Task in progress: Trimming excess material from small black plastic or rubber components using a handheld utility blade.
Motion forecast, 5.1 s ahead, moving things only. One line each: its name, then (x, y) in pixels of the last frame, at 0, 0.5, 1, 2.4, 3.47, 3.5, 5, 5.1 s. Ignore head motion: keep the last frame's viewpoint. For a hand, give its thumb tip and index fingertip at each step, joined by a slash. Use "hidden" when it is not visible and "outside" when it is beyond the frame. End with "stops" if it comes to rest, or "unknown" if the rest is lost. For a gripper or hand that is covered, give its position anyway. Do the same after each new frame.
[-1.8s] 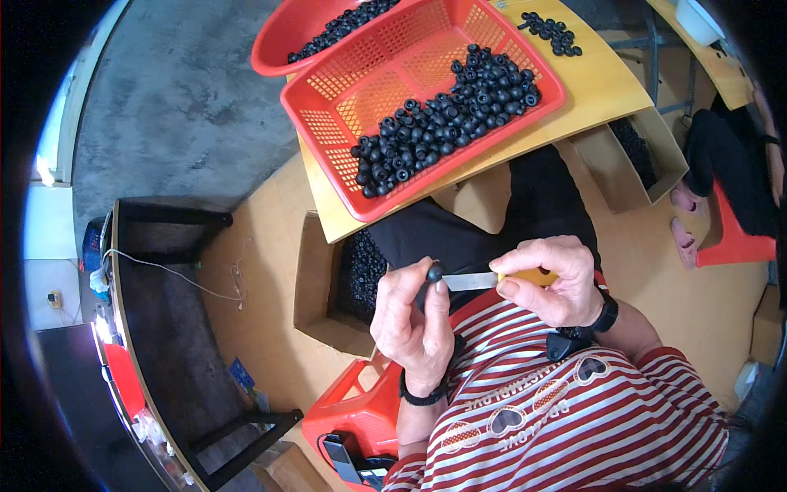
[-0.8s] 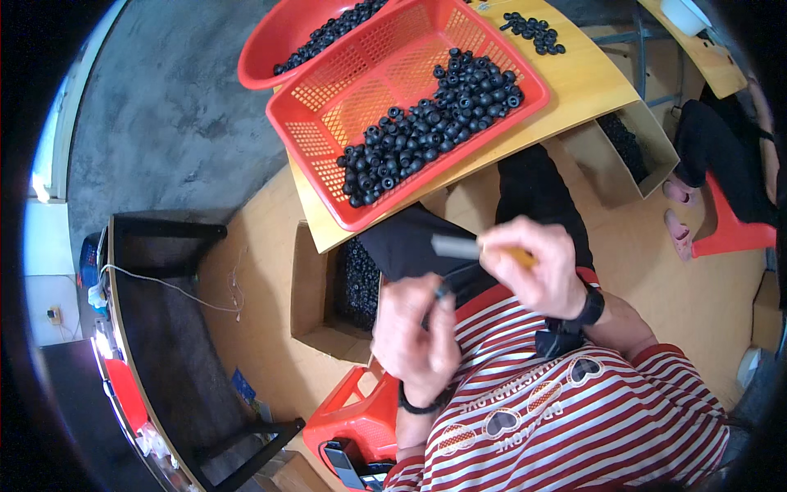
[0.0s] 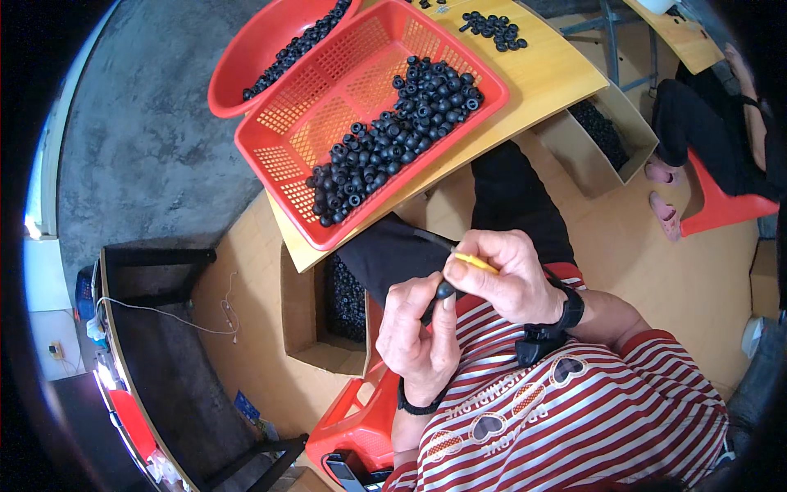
yellow-handled utility knife: (457, 253) (462, 243) (465, 248) (461, 296) (460, 244) (465, 239) (492, 221) (491, 223)
small black rounded cap: (445, 289) (445, 271) hidden (404, 292) (416, 299) (397, 303) hidden hidden
left hand: (444, 293)/(435, 280) (446, 284)/(435, 256) (447, 287)/(437, 256) (409, 297)/(393, 279) (411, 302)/(401, 287) (397, 306)/(388, 292) (386, 168)/(380, 151) (377, 151)/(379, 125)
right hand: (444, 278)/(450, 278) (446, 264)/(441, 271) (451, 269)/(443, 277) (461, 306)/(454, 285) (449, 262)/(451, 274) (453, 255)/(454, 271) (476, 233)/(478, 251) (477, 235)/(478, 253)

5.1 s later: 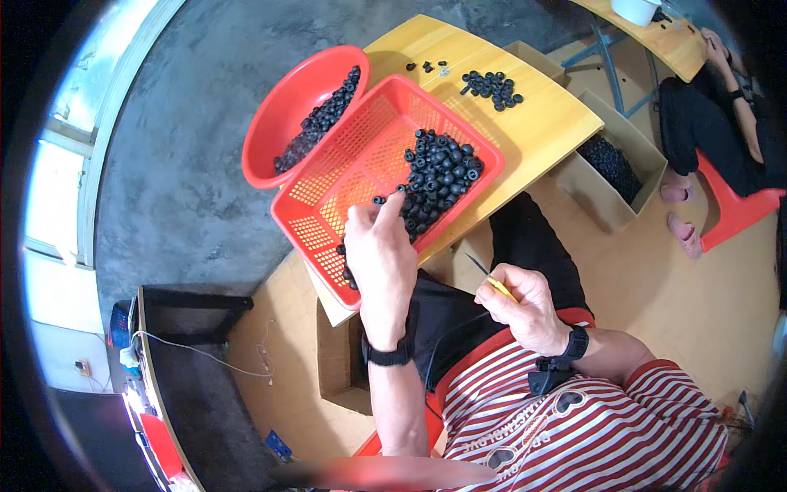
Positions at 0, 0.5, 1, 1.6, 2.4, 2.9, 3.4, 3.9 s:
yellow-handled utility knife: (492, 280) (482, 289) (485, 287) (477, 308) (470, 321) (467, 341) (465, 340) (483, 280)
small black rounded cap: hidden hidden (455, 302) (458, 327) (432, 335) (421, 340) (420, 340) (438, 348)
left hand: (394, 222)/(393, 199) (389, 211)/(388, 202) (444, 318)/(437, 297) (458, 337)/(445, 321) (438, 341)/(423, 329) (424, 348)/(410, 335) (421, 349)/(409, 335) (443, 353)/(430, 340)
right hand: (479, 292)/(482, 307) (470, 296)/(475, 310) (468, 308)/(461, 294) (461, 333)/(462, 314) (474, 327)/(465, 316) (469, 349)/(463, 334) (466, 344)/(462, 334) (481, 290)/(476, 287)

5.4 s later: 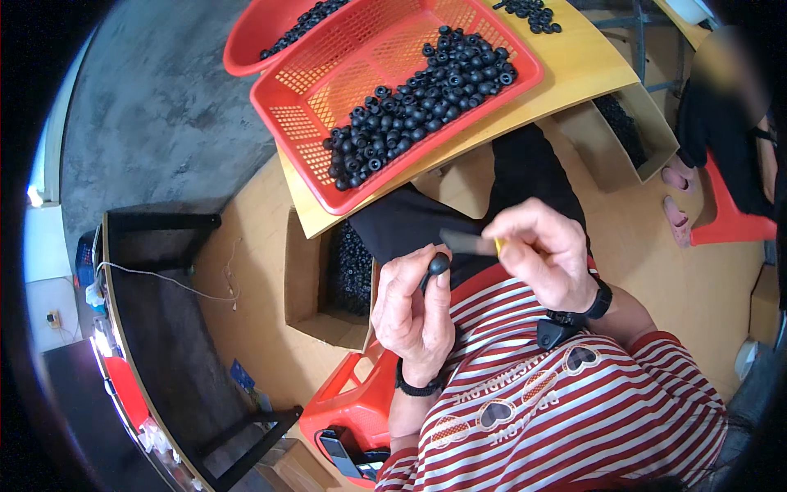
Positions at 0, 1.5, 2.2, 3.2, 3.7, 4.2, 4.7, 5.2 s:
yellow-handled utility knife: (494, 246) (508, 223) (500, 219) (504, 222) (507, 216) (495, 241) (491, 239) (489, 230)
small black rounded cap: (438, 263) (446, 272) (376, 284) hidden hidden hidden hidden hidden
small black rounded cap: hidden hidden hidden hidden (446, 224) (462, 252) stops
left hand: (437, 272)/(425, 251) (449, 279)/(438, 261) (379, 286)/(369, 280) (350, 153)/(362, 140) (433, 236)/(430, 210) (458, 268)/(448, 242) (459, 265)/(453, 244) (461, 266)/(453, 246)
right hand: (498, 255)/(492, 239) (491, 240)/(494, 228) (482, 236)/(489, 247) (488, 233)/(494, 245) (483, 237)/(486, 230) (477, 263)/(475, 244) (469, 262)/(481, 251) (468, 253)/(477, 252)

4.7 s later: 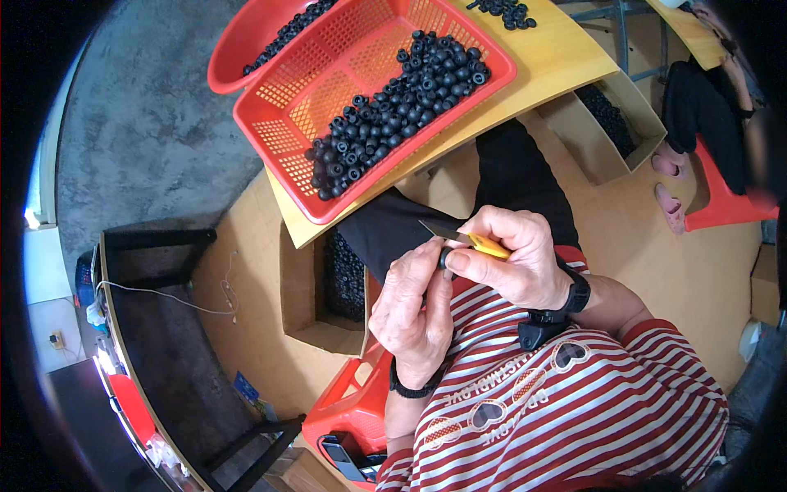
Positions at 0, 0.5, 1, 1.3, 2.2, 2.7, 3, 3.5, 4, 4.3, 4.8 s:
yellow-handled utility knife: (470, 240) (467, 232) (473, 230) (463, 266) (460, 267) (475, 220) (464, 273) (463, 271) (460, 267) (490, 219) (462, 247)
small black rounded cap: (445, 257) (445, 254) (409, 259) (394, 260) (401, 264) (416, 270) (406, 268) (404, 267) (402, 270) (420, 270) (433, 262)
left hand: (441, 268)/(432, 248) (443, 268)/(433, 249) (414, 268)/(397, 253) (401, 270)/(384, 255) (404, 274)/(386, 260) (424, 280)/(407, 268) (414, 280)/(394, 267) (409, 277)/(392, 266) (411, 278)/(395, 268) (425, 279)/(408, 260) (446, 273)/(430, 253)
right hand: (449, 265)/(462, 253) (447, 256)/(457, 254) (470, 247)/(464, 225) (459, 280)/(453, 255) (459, 277)/(450, 257) (472, 229)/(469, 221) (464, 282)/(456, 260) (461, 280)/(456, 260) (458, 270)/(458, 252) (470, 239)/(470, 222) (445, 271)/(458, 259)

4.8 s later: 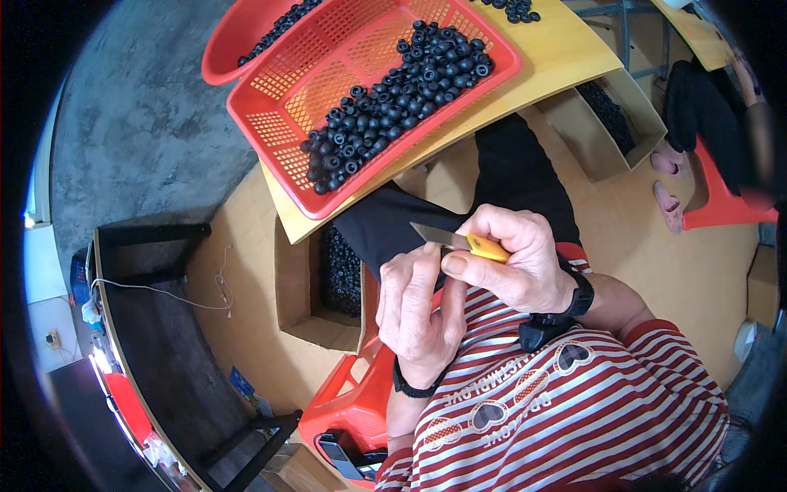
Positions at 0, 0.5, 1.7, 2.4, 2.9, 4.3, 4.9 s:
yellow-handled utility knife: (465, 242) (465, 236) (475, 271) (470, 269) (488, 205) (489, 195) (515, 196)
small black rounded cap: (435, 258) (448, 250) (410, 268) (406, 269) (418, 273) hidden hidden
left hand: (447, 269)/(431, 248) (443, 264)/(434, 247) (416, 279)/(394, 257) (411, 278)/(395, 260) (424, 282)/(410, 266) (353, 183)/(343, 162) (382, 133)/(376, 112)
right hand: (447, 267)/(460, 255) (445, 265)/(458, 253) (475, 280)/(473, 262) (472, 276)/(471, 259) (487, 222)/(487, 210) (498, 209)/(480, 215) (493, 215)/(494, 213)

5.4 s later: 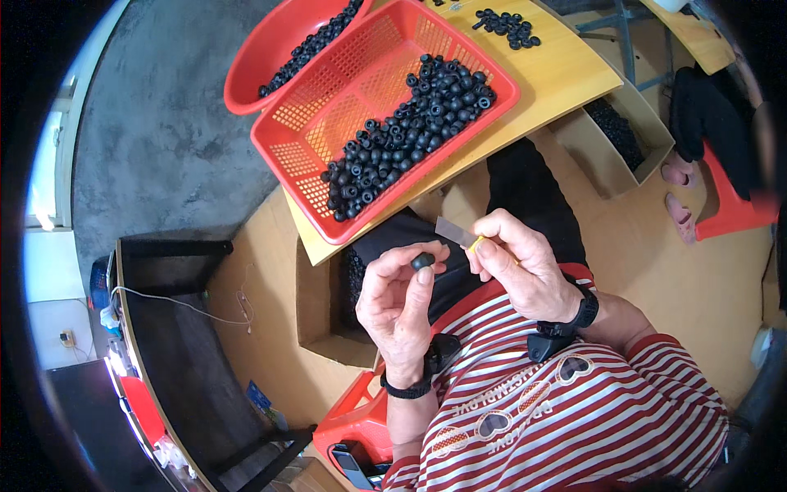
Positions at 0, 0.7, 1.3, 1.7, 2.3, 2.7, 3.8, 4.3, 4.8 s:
yellow-handled utility knife: (473, 242) (462, 273) (475, 263) (485, 260) (475, 262) (474, 292) (479, 283) (479, 281) (474, 238)
small black rounded cap: (423, 261) (414, 277) (444, 280) (456, 280) (442, 286) (421, 288) (430, 280) (430, 282) (478, 306)
left hand: (431, 272)/(412, 245) (425, 284)/(404, 265) (448, 289)/(430, 269) (457, 289)/(445, 273) (449, 291)/(436, 278) (427, 296)/(413, 280) (428, 292)/(415, 274) (426, 291)/(416, 273) (465, 306)/(455, 288)
right hand: (480, 245)/(469, 244) (466, 274)/(458, 267) (449, 295)/(458, 268) (459, 277)/(469, 278) (472, 266)/(470, 264) (471, 302)/(467, 288) (475, 291)/(476, 283) (475, 289)/(477, 281) (472, 242)/(473, 246)

